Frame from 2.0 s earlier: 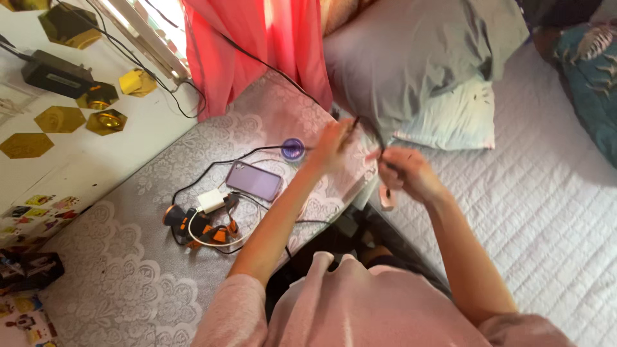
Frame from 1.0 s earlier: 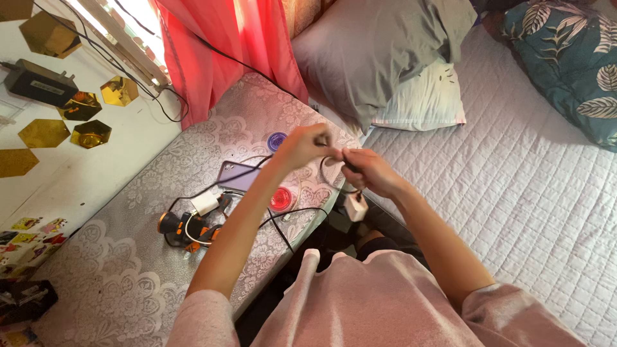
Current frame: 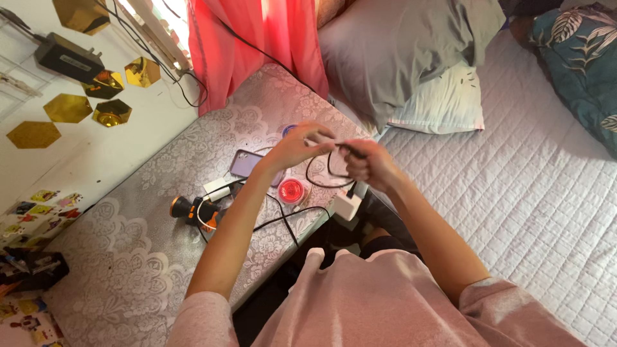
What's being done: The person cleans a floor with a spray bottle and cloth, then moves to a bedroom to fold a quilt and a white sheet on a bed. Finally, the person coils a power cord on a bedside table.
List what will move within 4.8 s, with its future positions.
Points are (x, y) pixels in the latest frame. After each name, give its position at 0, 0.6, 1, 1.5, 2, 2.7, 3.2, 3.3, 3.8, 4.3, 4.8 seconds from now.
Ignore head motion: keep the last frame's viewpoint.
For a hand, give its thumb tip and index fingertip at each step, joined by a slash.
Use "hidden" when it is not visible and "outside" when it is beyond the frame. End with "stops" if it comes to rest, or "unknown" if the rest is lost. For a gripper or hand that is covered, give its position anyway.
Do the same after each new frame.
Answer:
black cord with white charger plug: (333, 168) (344, 149) (331, 158) (327, 154) (358, 134) (325, 137) (324, 177) (331, 165) (389, 154) (535, 167) (514, 209)
left hand: (335, 150)/(332, 143) (333, 162)/(336, 152) (325, 160)/(329, 159) (318, 144)/(317, 156) (286, 139)/(292, 142) (319, 171)/(324, 167) (332, 157)/(326, 150) (332, 157)/(330, 160) (370, 163)/(372, 163) (414, 177)/(418, 173) (528, 213)/(536, 192)
right hand: (352, 140)/(350, 154) (367, 118)/(362, 137) (358, 141)/(358, 155) (355, 130)/(353, 145) (388, 109)/(390, 119) (334, 131)/(327, 142) (335, 147)/(336, 159) (347, 139)/(347, 152) (432, 132)/(428, 144) (589, 165)/(571, 165) (532, 193)/(518, 204)

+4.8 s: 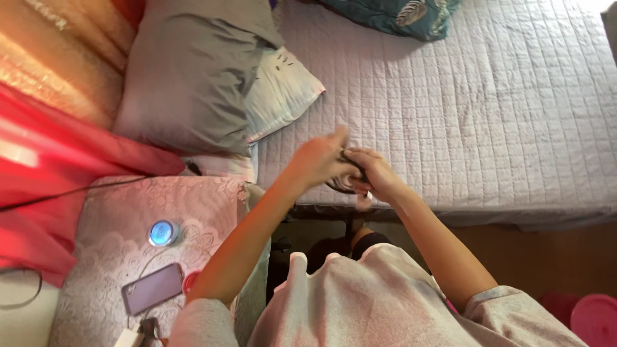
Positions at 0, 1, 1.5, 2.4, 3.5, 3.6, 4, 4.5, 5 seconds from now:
black cord with white charger plug: (349, 173) (394, 153) (358, 189) (346, 203) (375, 157) (362, 166) (351, 171) (334, 168) (330, 176)
left hand: (356, 173)/(350, 152) (360, 216)/(369, 209) (323, 156)/(320, 154) (332, 144)/(338, 151) (288, 169)/(290, 166) (295, 160)/(297, 155) (328, 158)/(332, 160) (328, 172)/(334, 171) (328, 172)/(331, 154)
right hand: (353, 150)/(351, 166) (418, 137)/(405, 147) (384, 163)/(376, 182) (366, 180)/(366, 201) (406, 136)/(401, 159) (398, 141)/(393, 164) (384, 144)/(378, 164) (346, 164)/(347, 139) (357, 153)/(341, 159)

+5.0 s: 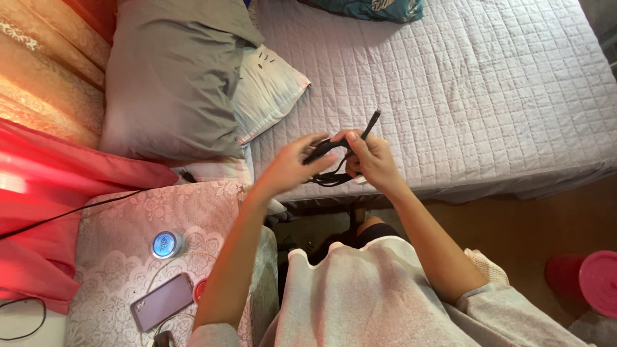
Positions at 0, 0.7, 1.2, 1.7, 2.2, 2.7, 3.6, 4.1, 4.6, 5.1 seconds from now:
black cord with white charger plug: (331, 161) (310, 140) (325, 151) (317, 161) (311, 158) (289, 164) (311, 150) (294, 153) (299, 151) (298, 150)
left hand: (328, 157)/(328, 140) (311, 127)/(299, 140) (328, 143)/(308, 142) (328, 162)/(330, 131) (313, 138)/(313, 124) (280, 135)/(276, 135) (295, 141)/(300, 134) (280, 148)/(279, 133) (281, 147)/(281, 130) (271, 147)/(275, 129)
right hand: (355, 134)/(339, 143) (411, 133)/(394, 143) (356, 122)/(326, 130) (323, 152)/(313, 125) (336, 148)/(318, 156) (355, 149)/(348, 158) (319, 135)/(321, 132) (304, 141)/(306, 129) (302, 149)/(308, 132) (313, 136)/(314, 112)

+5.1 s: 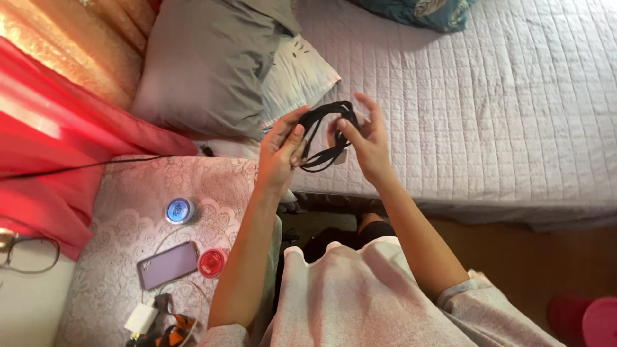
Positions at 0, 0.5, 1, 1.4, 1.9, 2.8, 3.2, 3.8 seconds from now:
black cord with white charger plug: (326, 136) (271, 178) (254, 320) outside outside hidden hidden hidden
left hand: (300, 128)/(306, 111) (265, 160)/(248, 137) (216, 333)/(206, 339) outside outside unknown
right hand: (342, 124)/(346, 101) (270, 161)/(262, 157) (242, 308)/(237, 303) outside outside unknown

